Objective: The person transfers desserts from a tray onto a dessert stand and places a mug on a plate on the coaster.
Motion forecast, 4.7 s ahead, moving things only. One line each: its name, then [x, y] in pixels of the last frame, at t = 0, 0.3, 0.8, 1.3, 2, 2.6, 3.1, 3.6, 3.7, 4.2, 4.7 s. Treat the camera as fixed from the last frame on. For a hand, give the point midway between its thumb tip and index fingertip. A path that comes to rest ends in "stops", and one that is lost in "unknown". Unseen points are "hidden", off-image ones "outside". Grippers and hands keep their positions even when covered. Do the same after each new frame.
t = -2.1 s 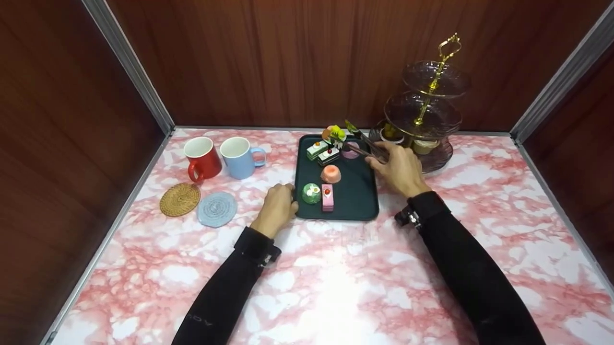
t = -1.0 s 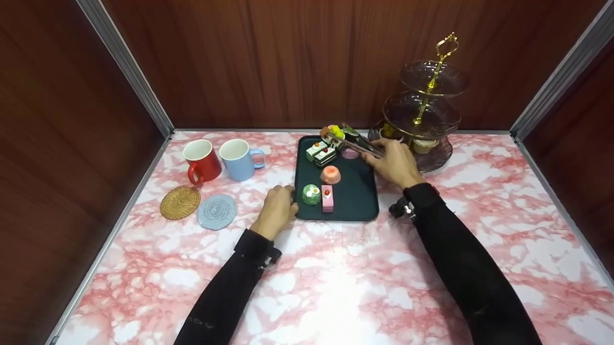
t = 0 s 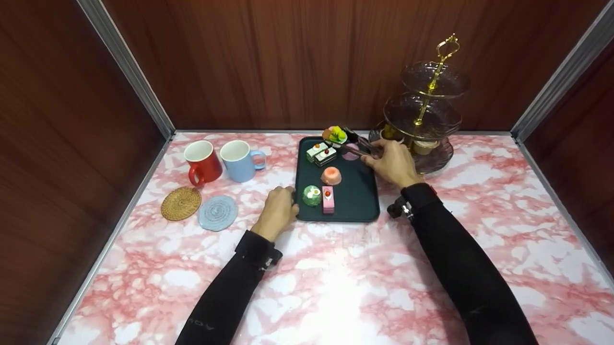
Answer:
metal serving tongs: [359, 146] [355, 146] [356, 147] [360, 147] [375, 157] [392, 163] [405, 166] [415, 167] [417, 167] [421, 166] [424, 167]
colorful fruit tart: [335, 136] [334, 136] [336, 135] [339, 132] [350, 135] [367, 142] [380, 143] [392, 144] [394, 144] [401, 146] [405, 149]
right hand: [372, 149] [366, 149] [367, 150] [372, 149] [384, 158] [403, 166] [415, 168] [427, 170] [428, 170] [434, 170] [437, 170]

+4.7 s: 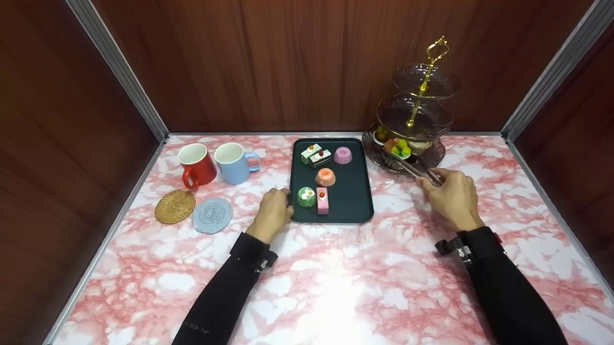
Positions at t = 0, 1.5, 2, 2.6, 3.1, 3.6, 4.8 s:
metal serving tongs: [416, 168] [421, 168] [422, 170] [414, 169] [395, 170] [382, 176] [356, 183]
right hand: [429, 170] [435, 171] [434, 173] [427, 174] [414, 177] [400, 181] [375, 188]

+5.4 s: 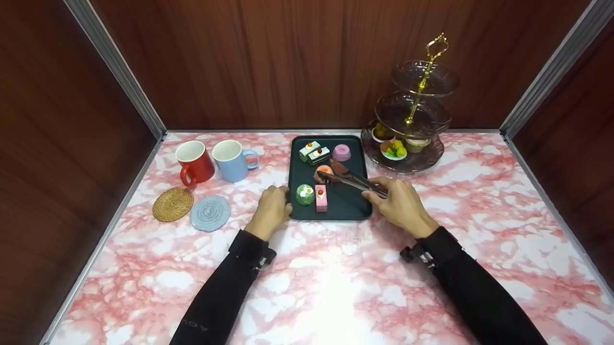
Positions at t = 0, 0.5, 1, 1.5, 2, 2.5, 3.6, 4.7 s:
metal serving tongs: [353, 180] [354, 181] [355, 181] [356, 179] [361, 175] [368, 166] [397, 145] [410, 130]
orange round pudding cake: [323, 173] [324, 173] [324, 173] [326, 170] [330, 163] [335, 153] [363, 120] [388, 105]
right hand: [370, 185] [370, 186] [370, 185] [373, 183] [377, 179] [384, 172] [413, 152] [428, 135]

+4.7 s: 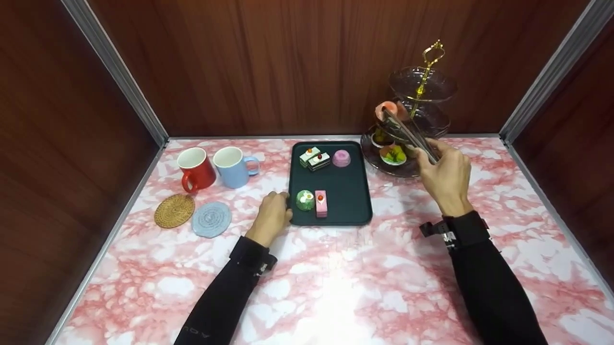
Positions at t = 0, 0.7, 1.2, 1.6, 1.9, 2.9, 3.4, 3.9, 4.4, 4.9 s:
metal serving tongs: [409, 135] [412, 132] [412, 133] [412, 134] [410, 136] [389, 147] [379, 155] [373, 160] [368, 162] [362, 163]
right hand: [426, 140] [428, 136] [427, 137] [429, 141] [428, 144] [406, 154] [395, 161] [386, 164] [384, 167] [379, 168]

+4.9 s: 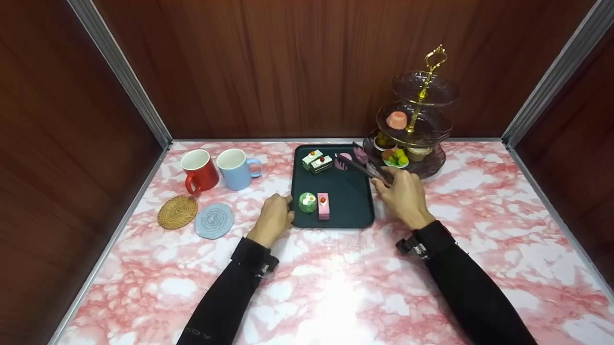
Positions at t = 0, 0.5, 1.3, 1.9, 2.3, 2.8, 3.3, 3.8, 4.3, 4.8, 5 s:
metal serving tongs: [365, 166] [363, 167] [364, 169] [368, 166] [371, 162] [379, 157] [386, 153] [396, 148] [410, 145] [427, 141] [432, 140]
purple round pudding cake: [342, 161] [342, 161] [344, 161] [345, 156] [346, 151] [350, 142] [356, 135] [365, 130] [378, 123] [395, 120] [400, 120]
right hand: [382, 171] [379, 172] [380, 174] [383, 172] [386, 169] [393, 164] [400, 160] [412, 156] [426, 150] [443, 146] [448, 146]

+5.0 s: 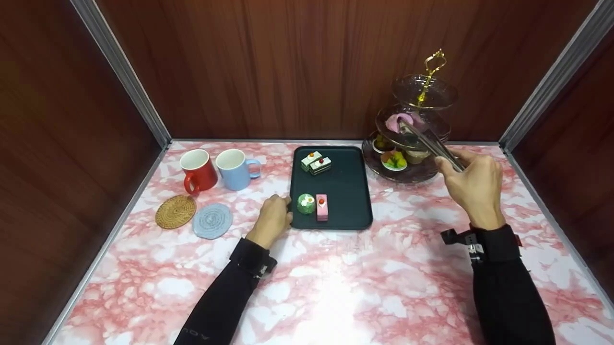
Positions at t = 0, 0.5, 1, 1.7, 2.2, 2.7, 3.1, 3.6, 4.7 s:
metal serving tongs: [431, 143] [447, 142] [453, 142] [450, 135] [449, 138] [449, 141] [449, 143] [438, 143] [392, 156]
purple round pudding cake: [399, 123] [418, 124] [426, 123] stops
right hand: [446, 149] [459, 148] [466, 148] [462, 139] [462, 140] [461, 145] [461, 149] [454, 151] [414, 168]

